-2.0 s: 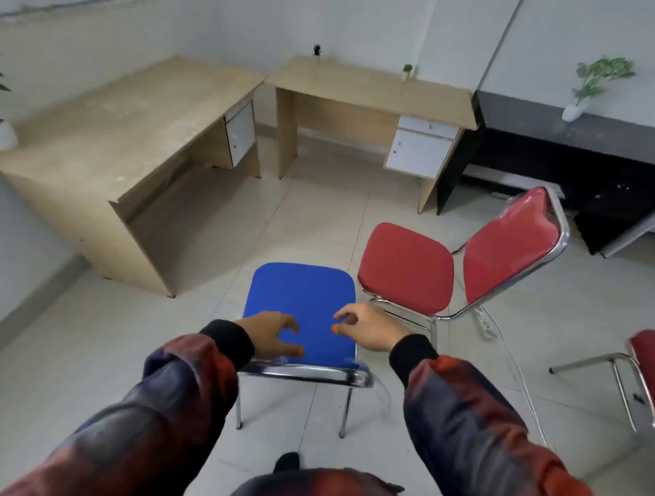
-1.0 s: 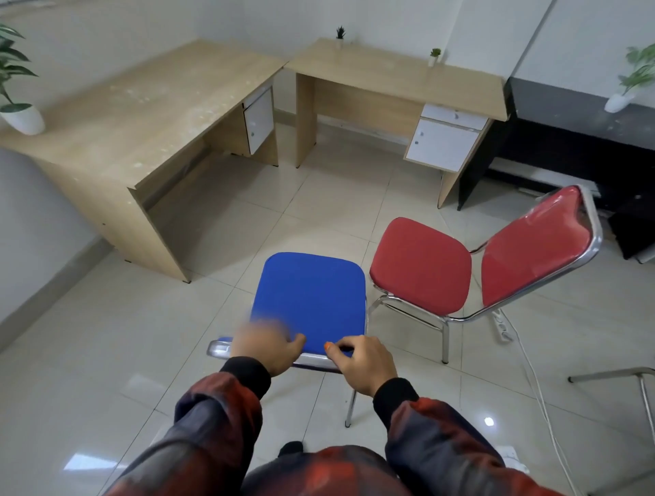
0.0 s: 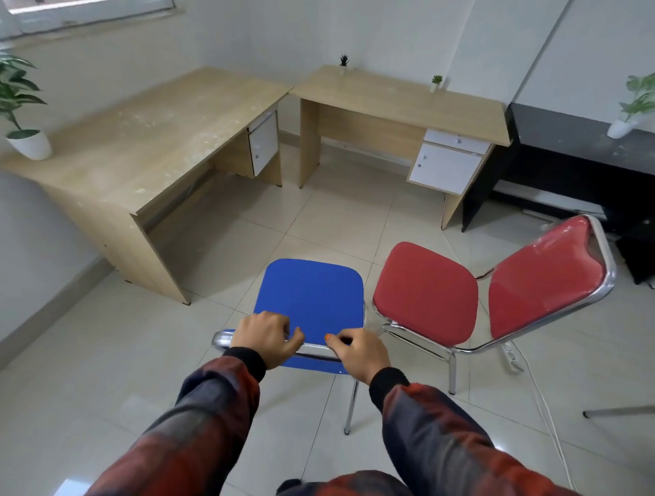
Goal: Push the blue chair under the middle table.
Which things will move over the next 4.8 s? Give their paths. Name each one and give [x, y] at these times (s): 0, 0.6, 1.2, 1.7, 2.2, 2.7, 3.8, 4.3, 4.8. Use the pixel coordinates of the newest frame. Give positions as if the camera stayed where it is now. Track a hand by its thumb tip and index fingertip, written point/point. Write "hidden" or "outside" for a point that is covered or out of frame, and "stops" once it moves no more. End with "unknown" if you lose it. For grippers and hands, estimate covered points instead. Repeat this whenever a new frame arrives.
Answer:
blue chair with chrome frame: [309, 315] [304, 294] [294, 275] [296, 253] [297, 234] [291, 222] [289, 195] [306, 189] [317, 190]
left hand: [299, 326]/[280, 339] [295, 302]/[279, 310] [285, 280]/[270, 288] [291, 257]/[277, 266] [297, 240]/[277, 256] [270, 225]/[255, 232] [266, 195]/[256, 203] [299, 185]/[288, 194] [299, 188]/[289, 196]
right hand: [327, 335]/[340, 357] [324, 310]/[333, 330] [315, 289]/[322, 305] [325, 270]/[327, 281] [329, 252]/[328, 261] [307, 238]/[306, 247] [301, 206]/[301, 216] [334, 194]/[338, 207] [336, 201]/[340, 207]

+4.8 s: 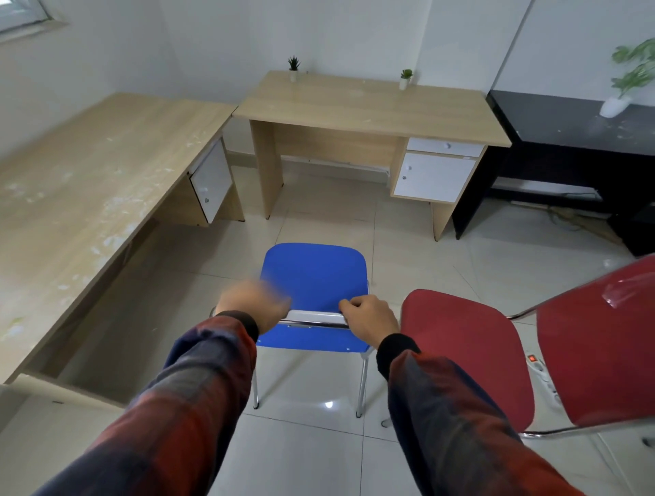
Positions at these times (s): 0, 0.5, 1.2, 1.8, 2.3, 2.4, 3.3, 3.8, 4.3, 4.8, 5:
blue chair with chrome frame: [312, 296] [319, 277] [320, 263] [317, 239] [312, 227] [311, 225] [309, 201] [311, 190] [315, 183] [322, 173] [328, 163]
left hand: [282, 297]/[268, 311] [296, 281]/[282, 294] [307, 263]/[293, 277] [314, 237]/[299, 250] [307, 229]/[293, 239] [306, 226]/[293, 236] [300, 198]/[288, 208] [298, 185]/[286, 194] [304, 176]/[293, 186] [315, 165]/[305, 174] [320, 157]/[310, 167]
right hand: [345, 306]/[357, 323] [335, 281]/[356, 303] [353, 268]/[368, 280] [358, 239]/[364, 257] [350, 235]/[356, 246] [349, 231]/[356, 243] [337, 204]/[343, 218] [336, 190]/[345, 206] [341, 181]/[346, 197] [348, 165]/[352, 184] [350, 158]/[354, 176]

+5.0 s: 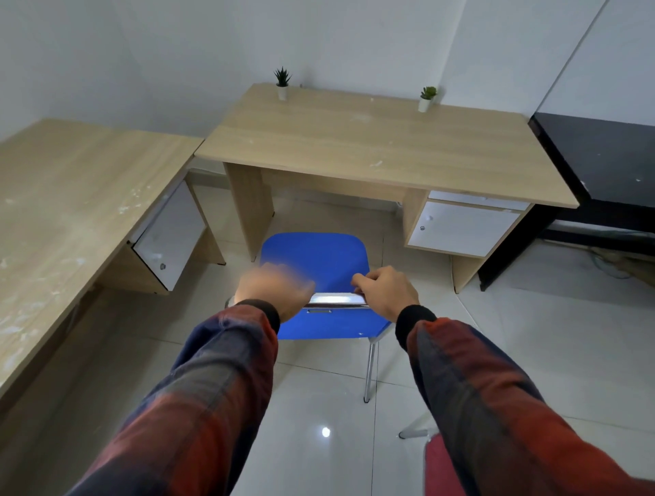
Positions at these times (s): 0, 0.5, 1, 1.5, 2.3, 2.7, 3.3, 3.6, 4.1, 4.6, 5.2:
blue chair with chrome frame: [316, 284] [332, 293] [329, 262] [327, 232] [317, 227] [313, 211] [305, 202] [315, 195] [337, 185] [352, 181] [357, 167]
left hand: [303, 279]/[286, 295] [300, 300]/[281, 308] [303, 269]/[285, 276] [314, 235]/[299, 244] [295, 231]/[276, 235] [305, 211]/[289, 216] [282, 198]/[266, 204] [286, 191]/[271, 197] [318, 184]/[307, 198] [336, 178]/[325, 198] [345, 150]/[336, 163]
right hand: [354, 277]/[360, 297] [341, 304]/[364, 334] [349, 276]/[359, 296] [358, 245]/[365, 263] [339, 242]/[346, 263] [347, 224]/[353, 243] [324, 213]/[331, 227] [325, 204]/[333, 219] [358, 192]/[368, 200] [376, 185]/[383, 199] [382, 156]/[387, 172]

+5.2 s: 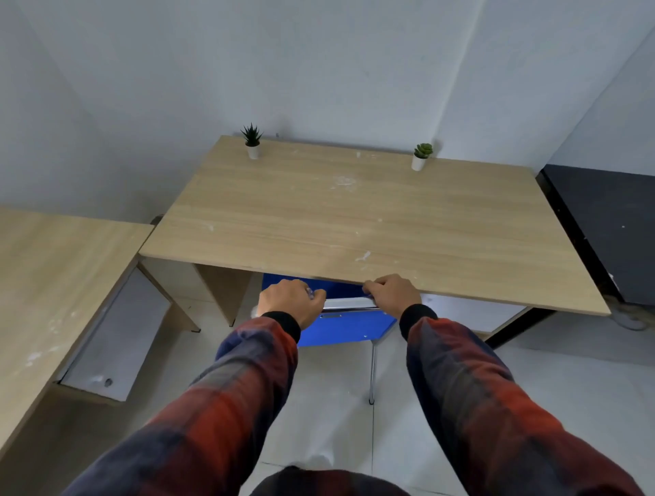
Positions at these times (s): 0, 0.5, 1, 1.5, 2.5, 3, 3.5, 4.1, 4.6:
blue chair with chrome frame: [333, 307] [316, 318] [314, 326] [322, 324] [320, 310] [316, 309] [310, 307] stops
left hand: [315, 289]/[302, 309] [300, 326]/[285, 345] [281, 335]/[261, 352] [285, 318]/[268, 329] [285, 280]/[274, 292] [281, 278]/[271, 292] [283, 294]/[278, 288] [355, 409]/[335, 369] [372, 489]/[355, 435]
right hand: [365, 284]/[372, 304] [358, 324]/[364, 344] [343, 341]/[349, 365] [344, 331]/[353, 353] [343, 287]/[347, 310] [335, 285]/[347, 308] [340, 303]/[340, 301] [387, 395]/[388, 372] [403, 483]/[406, 443]

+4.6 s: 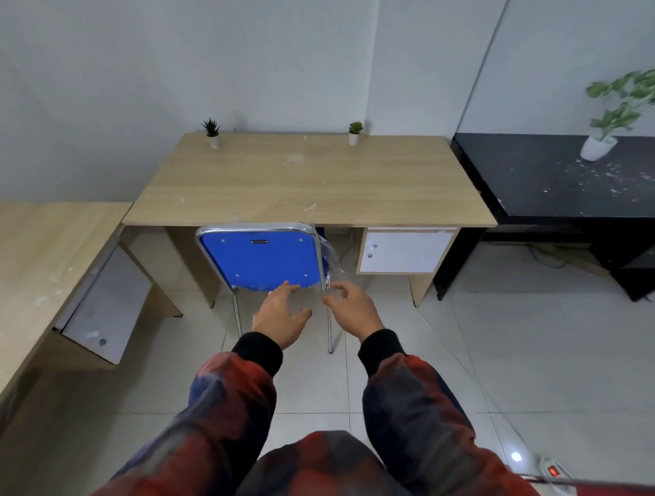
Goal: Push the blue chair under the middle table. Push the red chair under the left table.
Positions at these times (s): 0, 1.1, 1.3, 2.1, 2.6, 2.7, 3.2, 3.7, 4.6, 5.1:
left hand: [307, 306]/[295, 284] outside/[193, 494] outside outside unknown
right hand: [325, 296]/[330, 284] outside/[262, 486] outside outside unknown

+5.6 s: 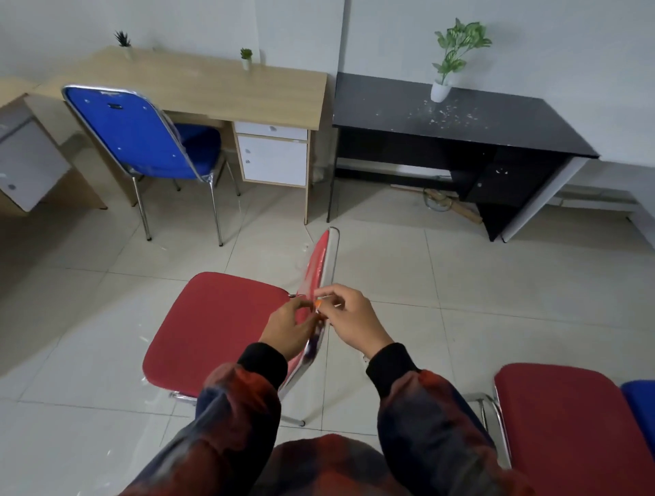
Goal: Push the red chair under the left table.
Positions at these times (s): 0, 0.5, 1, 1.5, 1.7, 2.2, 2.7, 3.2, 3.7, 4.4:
red chair with chrome frame: [271, 327] [264, 322] [249, 324] [245, 326] [246, 326] [245, 326] [225, 325] [232, 337] [227, 340] [213, 351]
left hand: [318, 311]/[315, 305] [335, 315]/[313, 292] [300, 326]/[283, 308] [284, 314]/[276, 306] [282, 313]/[276, 306] [281, 317]/[273, 312] [287, 294]/[288, 313] [301, 312]/[314, 337] [291, 315]/[301, 339] [258, 352]/[268, 364]
right hand: [319, 303]/[311, 297] [337, 292]/[325, 281] [299, 268]/[294, 271] [281, 278]/[287, 285] [281, 277]/[286, 284] [282, 271]/[290, 284] [284, 281]/[297, 285] [308, 285]/[312, 283] [293, 283]/[305, 280] [273, 312]/[293, 299]

